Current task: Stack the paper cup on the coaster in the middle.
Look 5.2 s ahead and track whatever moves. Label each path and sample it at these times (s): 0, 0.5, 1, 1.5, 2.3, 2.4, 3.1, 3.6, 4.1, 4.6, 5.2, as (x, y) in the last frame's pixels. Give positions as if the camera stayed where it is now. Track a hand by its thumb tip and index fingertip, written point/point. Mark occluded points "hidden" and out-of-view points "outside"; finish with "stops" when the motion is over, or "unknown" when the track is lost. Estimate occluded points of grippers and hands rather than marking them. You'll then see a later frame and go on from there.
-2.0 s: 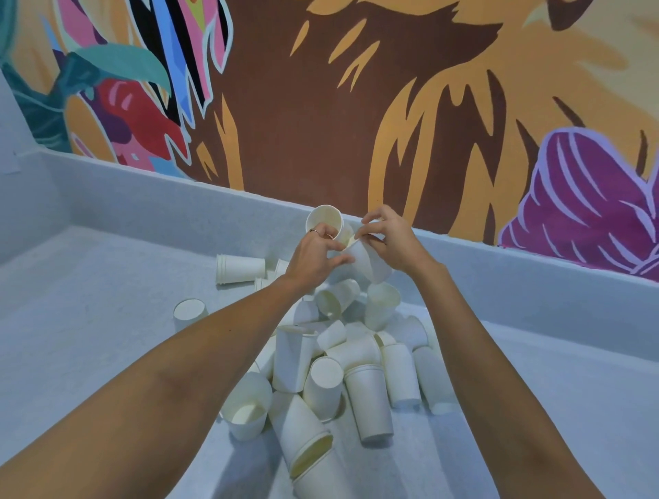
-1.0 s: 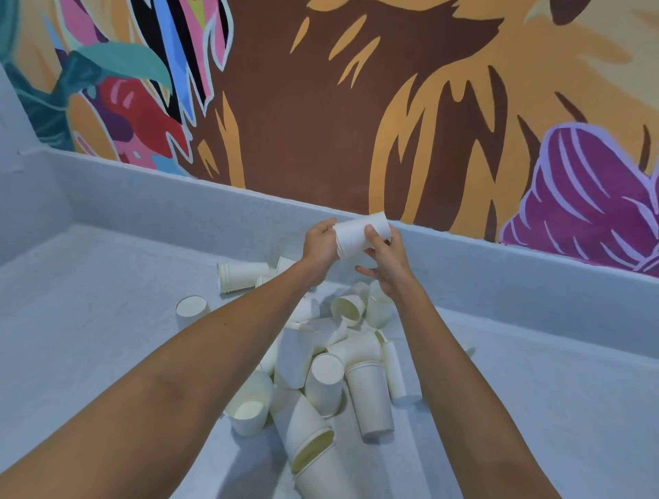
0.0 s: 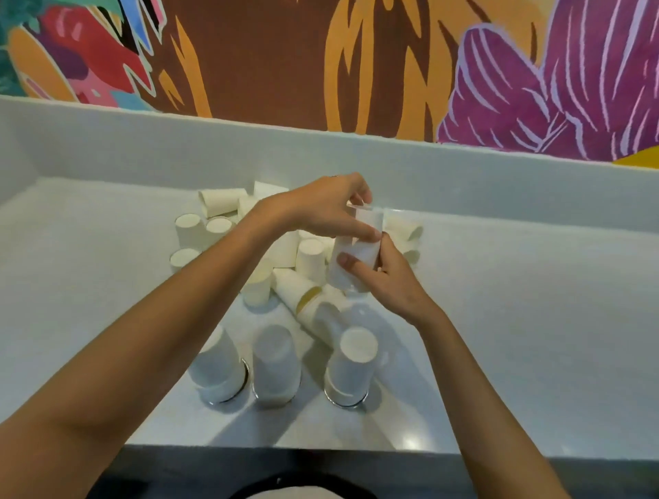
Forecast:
white paper cup: (356, 252) (359, 339) (350, 373) (346, 378) (348, 361) stops
white paper cup: (295, 290) (295, 290) (295, 290) (295, 290) hidden hidden (333, 265) (333, 274) (329, 272) (361, 248) (346, 222)
white paper cup: (323, 320) (323, 320) (323, 320) (323, 320) (323, 320) (322, 325) (352, 295) (356, 236) (351, 242) hidden hidden
left hand: (382, 229)/(373, 198) (371, 347)/(396, 305) (347, 377)/(382, 346) (341, 387)/(377, 362) (296, 324)/(329, 297) (303, 324)/(325, 300) (327, 266)/(328, 262) (334, 263)/(334, 253) (346, 254)/(349, 247) (359, 215)/(355, 222) (366, 212)/(356, 221)
right hand: (342, 250)/(355, 227) (331, 346)/(367, 310) (320, 389)/(360, 349) (318, 403)/(352, 346) (340, 340)/(340, 310) (337, 332)/(336, 307) (364, 266)/(365, 280) (380, 238)/(373, 237) (365, 241)/(368, 231) (332, 258)/(361, 213) (321, 249)/(340, 209)

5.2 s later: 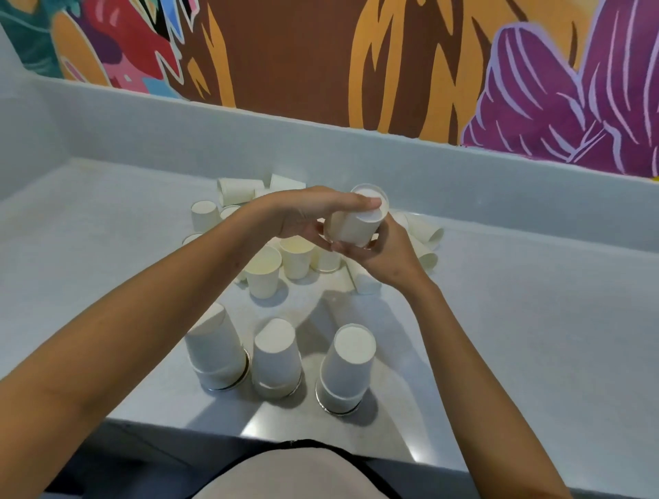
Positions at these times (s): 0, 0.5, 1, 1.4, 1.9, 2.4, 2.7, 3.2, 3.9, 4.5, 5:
white paper cup: (358, 216) (303, 260) (267, 323) (269, 349) stops
white paper cup: hidden hidden hidden hidden hidden hidden hidden hidden (356, 233) (367, 196) (368, 202)
left hand: (379, 206)/(369, 217) (322, 223)/(313, 239) (273, 291)/(287, 288) (261, 335)/(284, 316) (268, 328)/(285, 308) (273, 328)/(289, 304) (265, 319)/(281, 301) (306, 221)/(302, 213) (345, 250)/(359, 220) (371, 223)/(359, 191) (378, 229)/(360, 196)
right hand: (331, 243)/(354, 204) (275, 287)/(313, 227) (241, 351)/(285, 298) (243, 372)/(286, 324) (248, 367)/(291, 326) (250, 367)/(291, 327) (266, 365)/(295, 309) (356, 254)/(372, 242) (354, 270)/(382, 256) (418, 218)/(424, 217) (426, 232)/(421, 229)

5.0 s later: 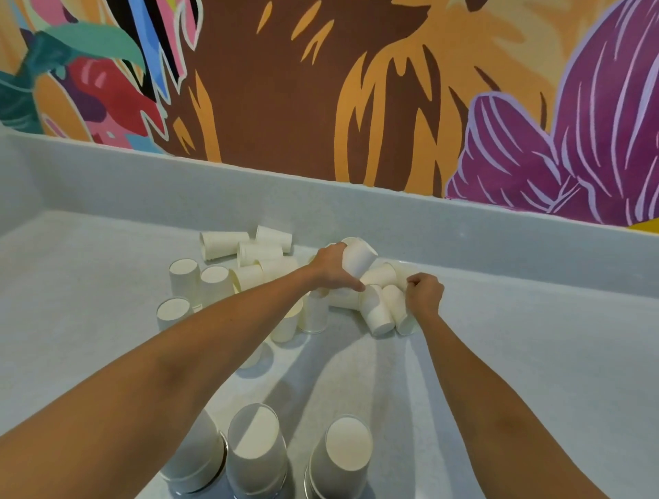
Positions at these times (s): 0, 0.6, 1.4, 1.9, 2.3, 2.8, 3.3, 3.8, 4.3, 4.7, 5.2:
white paper cup: (357, 259) (365, 271) (350, 258) (320, 235) (346, 243) (342, 249) (348, 269) hidden hidden hidden hidden
white paper cup: (404, 276) (400, 255) (378, 270) (370, 256) (372, 263) (394, 210) (366, 240) (359, 273) (365, 359) (378, 417) (365, 419)
left hand: (368, 288)/(348, 252) (371, 297)/(357, 261) (355, 282)/(345, 245) (341, 249)/(314, 228) (363, 262)/(347, 231) (350, 274)/(338, 235) (358, 225)/(359, 234) (383, 251)/(363, 264) (416, 345)/(424, 301) (390, 462)/(425, 386) (378, 471)/(405, 398)
right hand: (417, 285)/(411, 282) (422, 265)/(434, 256) (385, 271)/(398, 262) (396, 276)/(405, 253) (352, 282)/(375, 262) (375, 218)/(387, 220) (341, 259)/(366, 235) (331, 299)/(352, 267) (341, 386)/(369, 331) (331, 457)/(371, 401) (323, 463)/(364, 419)

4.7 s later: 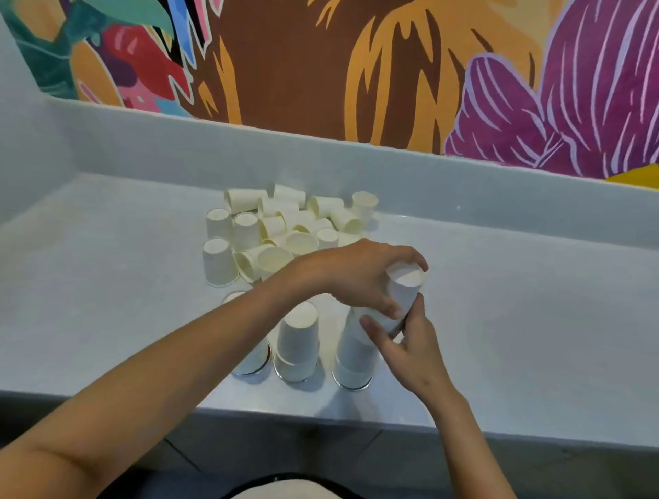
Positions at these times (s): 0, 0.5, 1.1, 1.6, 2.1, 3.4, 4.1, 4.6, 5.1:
white paper cup: (391, 300) (380, 309) (367, 327) (358, 326) (357, 330) (352, 333) stops
white paper cup: (364, 207) (364, 207) (364, 207) (364, 207) (364, 207) (364, 207) (368, 193) (326, 172) (332, 179)
left hand: (402, 312)/(426, 268) (393, 321)/(411, 281) (372, 341)/(392, 305) (361, 338)/(382, 307) (360, 341)/(384, 310) (338, 227)/(340, 217) (335, 209)/(330, 200) (331, 194)/(310, 167) (335, 189)/(320, 173)
right hand: (361, 314)/(388, 280) (353, 328)/(381, 303) (329, 388)/(358, 334) (329, 393)/(351, 344) (330, 389)/(350, 347) (370, 229)/(370, 222) (365, 197)/(362, 198) (359, 164)/(359, 165) (342, 224)/(363, 212)

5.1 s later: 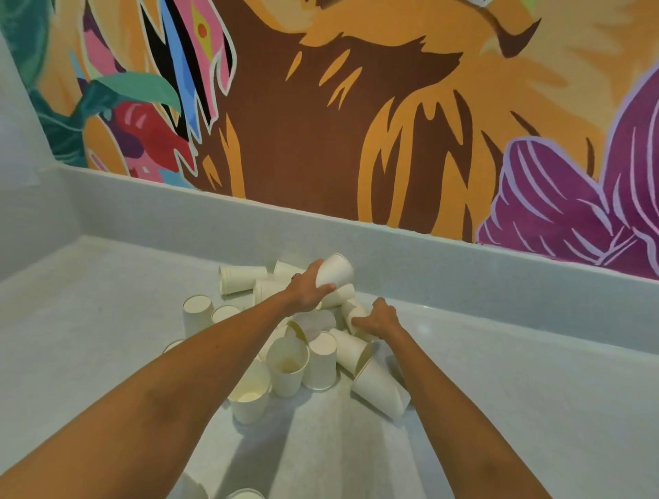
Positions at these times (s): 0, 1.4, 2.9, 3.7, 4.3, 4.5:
white paper cup: (334, 273) (314, 273) (327, 301) (357, 335) (364, 347) (368, 355)
white paper cup: (381, 389) (381, 389) (381, 389) (393, 308) (359, 313) hidden
left hand: (338, 283)/(323, 260) (329, 284)/(307, 256) (348, 293)/(328, 273) (362, 367)/(378, 295) (384, 335)/(378, 287) (375, 340)/(361, 311)
right hand: (347, 319)/(376, 303) (344, 302)/(343, 279) (349, 343)/(363, 317) (367, 320)/(420, 278) (404, 336)/(391, 329) (387, 348)/(371, 351)

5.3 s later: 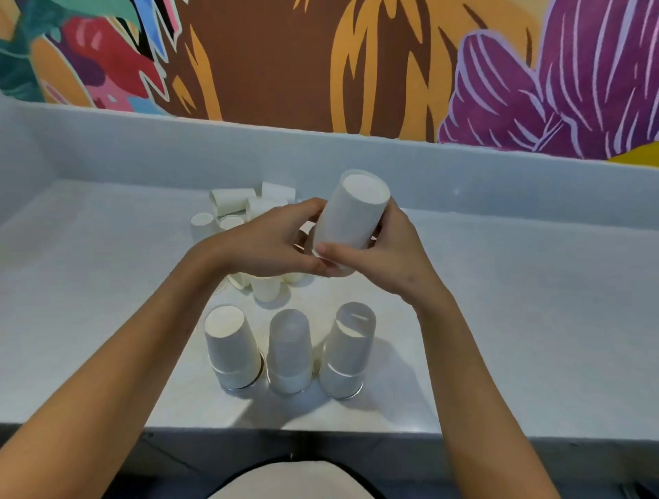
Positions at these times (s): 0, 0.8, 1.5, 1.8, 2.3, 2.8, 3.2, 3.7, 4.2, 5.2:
white paper cup: (349, 219) (301, 300) (285, 340) (290, 336) stops
white paper cup: hidden (389, 256) (389, 256) (389, 256) (389, 256) (386, 247) (366, 206) (322, 186) (303, 176) (273, 180)
white paper cup: (343, 248) (343, 248) (343, 248) (343, 248) (343, 248) (343, 248) (343, 248) (339, 244) (342, 171) (271, 162)
left hand: (342, 268)/(347, 208) (291, 351)/(287, 304) (238, 359)/(263, 319) (246, 335)/(267, 287) (319, 257)/(324, 247) (321, 256)/(326, 217) (365, 240)/(363, 195) (337, 200)/(315, 163) (309, 202)/(307, 150) (293, 177)/(263, 153)
right hand: (318, 245)/(354, 189) (269, 301)/(289, 252) (276, 349)/(284, 320) (274, 307)/(289, 279) (380, 267)/(400, 240) (376, 249)/(402, 239) (362, 193)/(375, 193) (336, 236)/(350, 250) (359, 173)/(357, 175) (306, 250)/(316, 230)

